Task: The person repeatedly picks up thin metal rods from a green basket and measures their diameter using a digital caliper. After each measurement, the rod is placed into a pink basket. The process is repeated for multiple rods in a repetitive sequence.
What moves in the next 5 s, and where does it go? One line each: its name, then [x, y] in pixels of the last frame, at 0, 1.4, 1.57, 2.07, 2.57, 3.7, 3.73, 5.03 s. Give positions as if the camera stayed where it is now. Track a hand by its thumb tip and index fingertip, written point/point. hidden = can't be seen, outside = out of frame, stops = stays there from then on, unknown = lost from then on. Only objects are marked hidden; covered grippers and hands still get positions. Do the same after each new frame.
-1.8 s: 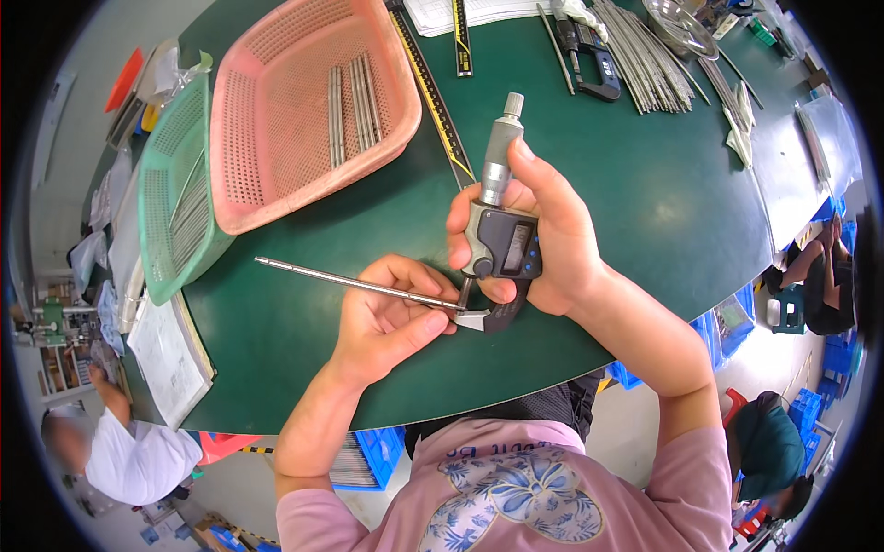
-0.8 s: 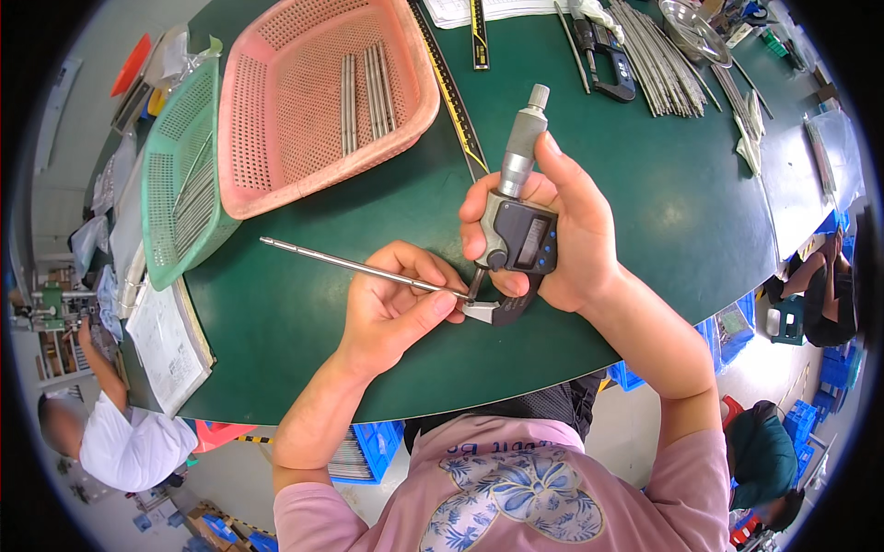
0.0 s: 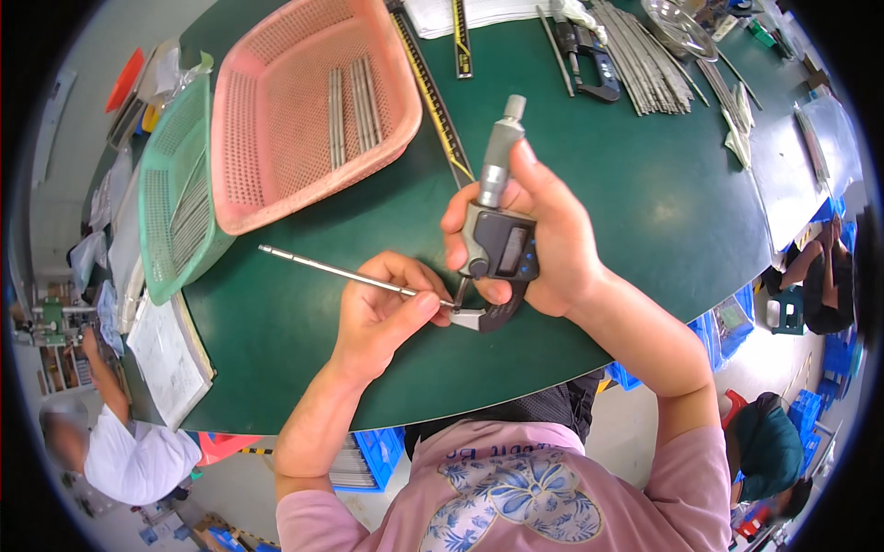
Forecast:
digital micrometer with grey thimble: [499, 240] [443, 266] [449, 240] [457, 203] hidden hidden hidden hidden
left hand: [431, 297]/[422, 290] [722, 74]/[708, 85] outside [325, 127]/[327, 136] [524, 146]/[523, 155] [627, 231]/[623, 234] [625, 229]/[620, 232] [569, 218]/[564, 217]
right hand: [526, 140]/[454, 225] [436, 168]/[402, 226] [455, 166]/[414, 223] [453, 158]/[421, 201] [425, 164]/[412, 184] [411, 177]/[426, 178] [415, 175]/[429, 176] [388, 167]/[401, 170]

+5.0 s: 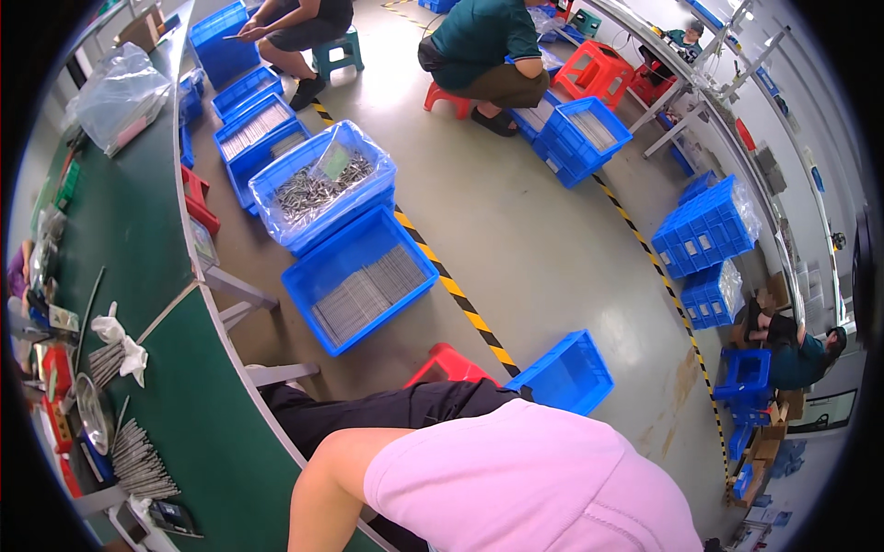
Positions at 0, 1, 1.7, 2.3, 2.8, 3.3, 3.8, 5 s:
left hand: [279, 525]/[280, 520] [285, 548]/[286, 543] outside outside outside outside outside outside

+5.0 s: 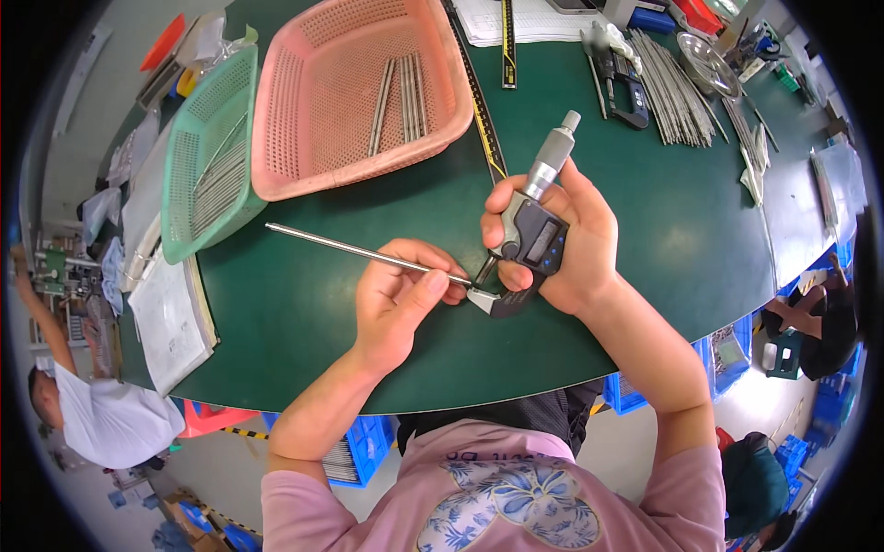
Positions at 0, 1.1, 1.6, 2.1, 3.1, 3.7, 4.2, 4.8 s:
thin steel rod: [370, 254] [385, 251] [382, 253] [383, 258] [383, 262] [381, 270] [380, 273] [382, 278]
left hand: [438, 272]/[440, 264] [451, 282]/[451, 270] [453, 285]/[449, 268] [460, 291]/[453, 274] [461, 297]/[451, 280] [461, 300]/[451, 283] [459, 301]/[447, 281] [459, 311]/[449, 288]
right hand: [572, 154]/[500, 203] [573, 152]/[492, 217] [561, 154]/[488, 217] [563, 150]/[492, 222] [560, 150]/[487, 224] [562, 151]/[488, 225] [553, 153]/[484, 223] [552, 155]/[484, 229]

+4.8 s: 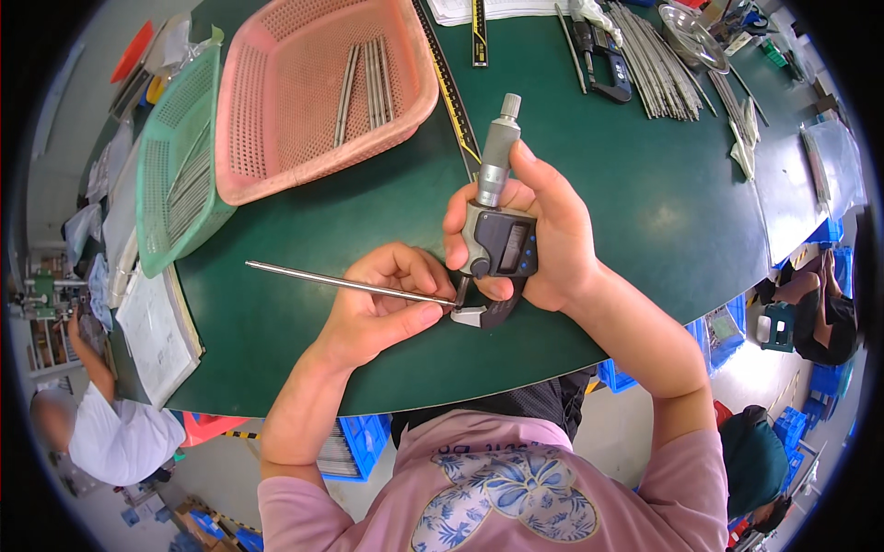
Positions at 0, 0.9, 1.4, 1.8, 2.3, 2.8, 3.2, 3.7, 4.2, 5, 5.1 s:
digital micrometer with grey thimble: [499, 240] [518, 220] [475, 264] [512, 222] [506, 231] stops
thin steel rod: [352, 283] [401, 260] [318, 265] [342, 264] [348, 264] [352, 261] [350, 274] [358, 262] [350, 270] stops
left hand: [435, 311]/[423, 288] [370, 333]/[390, 264] [400, 265]/[404, 247] [420, 275]/[426, 267] [427, 285]/[434, 273] [435, 287]/[431, 274] [436, 297]/[429, 279] stops
right hand: [525, 139]/[455, 224] [502, 186]/[491, 184] [461, 228]/[447, 246] [549, 134]/[473, 194] [546, 135]/[464, 210] [534, 134]/[460, 214] stops

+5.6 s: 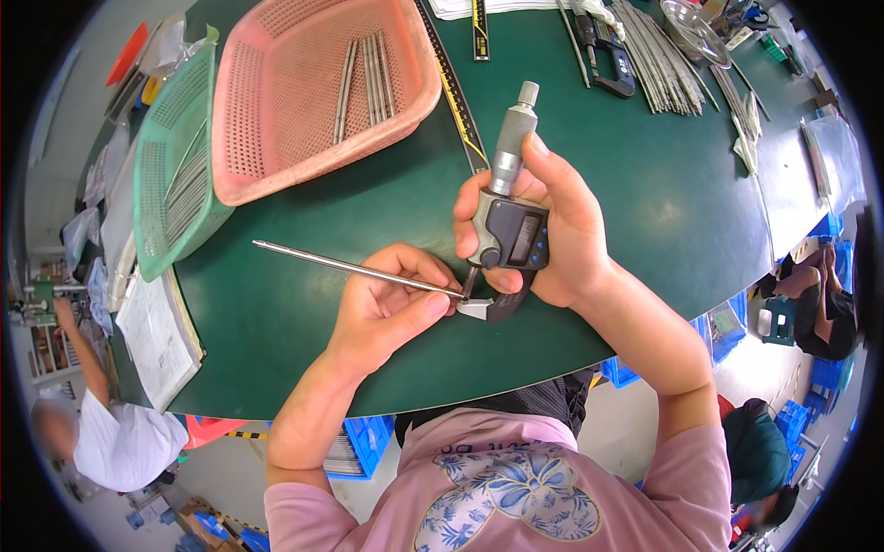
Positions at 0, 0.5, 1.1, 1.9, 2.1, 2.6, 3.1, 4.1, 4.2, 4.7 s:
digital micrometer with grey thimble: [511, 230] [508, 231] [474, 229] [453, 227] [443, 223] [456, 224] [484, 227] [509, 208] [524, 210] [531, 210]
thin steel rod: [359, 269] [357, 271] [391, 261] [693, 100] [619, 44] [544, 42] stops
thin steel rod: [341, 92] [341, 92] [341, 92] [341, 92] [341, 92] [341, 92] [341, 92] [339, 185] [358, 221] [368, 224]
left hand: [446, 297]/[440, 281] [442, 295]/[435, 282] [505, 326]/[495, 317] [727, 137]/[707, 133] [661, 81]/[630, 75] [559, 66]/[520, 52] [221, 57]/[221, 81] [310, 158]/[337, 168] [355, 215]/[372, 214] [371, 221]/[385, 220]
right hand: [540, 131]/[468, 215] [535, 135]/[461, 212] [490, 146]/[431, 208] [457, 146]/[420, 216] [449, 146]/[412, 211] [463, 151]/[426, 213] [485, 167]/[438, 207] [544, 127]/[468, 187] [566, 120]/[487, 176] [578, 119]/[493, 178]

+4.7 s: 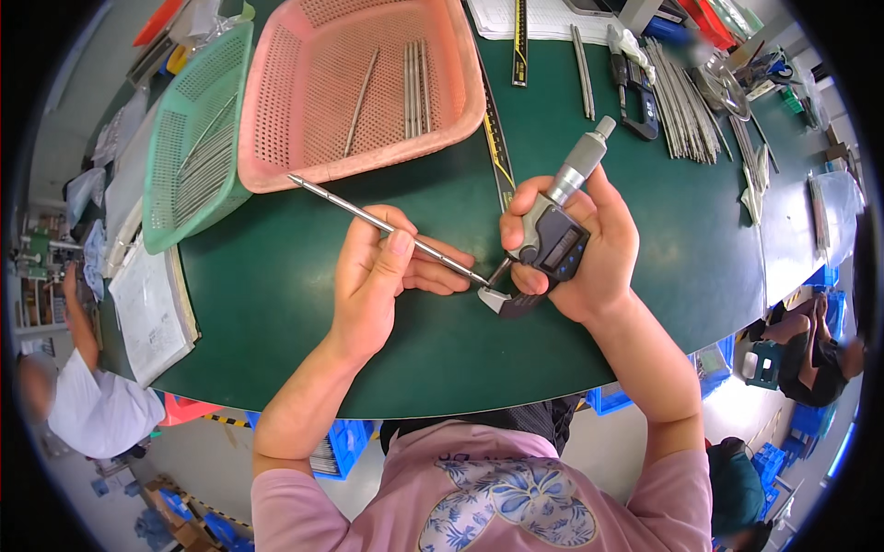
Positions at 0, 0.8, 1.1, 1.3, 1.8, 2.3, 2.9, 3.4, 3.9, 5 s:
thin steel rod: [391, 230] [391, 239] [390, 245] [386, 250] [391, 253] [387, 254] [389, 253] [385, 258] [388, 259] [483, 274]
left hand: [399, 229]/[410, 229] [456, 274]/[443, 257] [458, 281]/[446, 260] [455, 285]/[444, 263] [463, 289]/[446, 270] [461, 285]/[443, 269] [459, 285]/[442, 267] [459, 291]/[439, 271] [459, 293]/[443, 271] [435, 361]/[480, 310]
right hand: [606, 159]/[523, 204] [599, 163]/[513, 216] [585, 160]/[510, 211] [589, 158]/[510, 217] [587, 158]/[504, 220] [589, 160]/[510, 222] [581, 161]/[502, 219] [580, 162]/[501, 221] [582, 158]/[506, 224] [548, 205]/[539, 202]

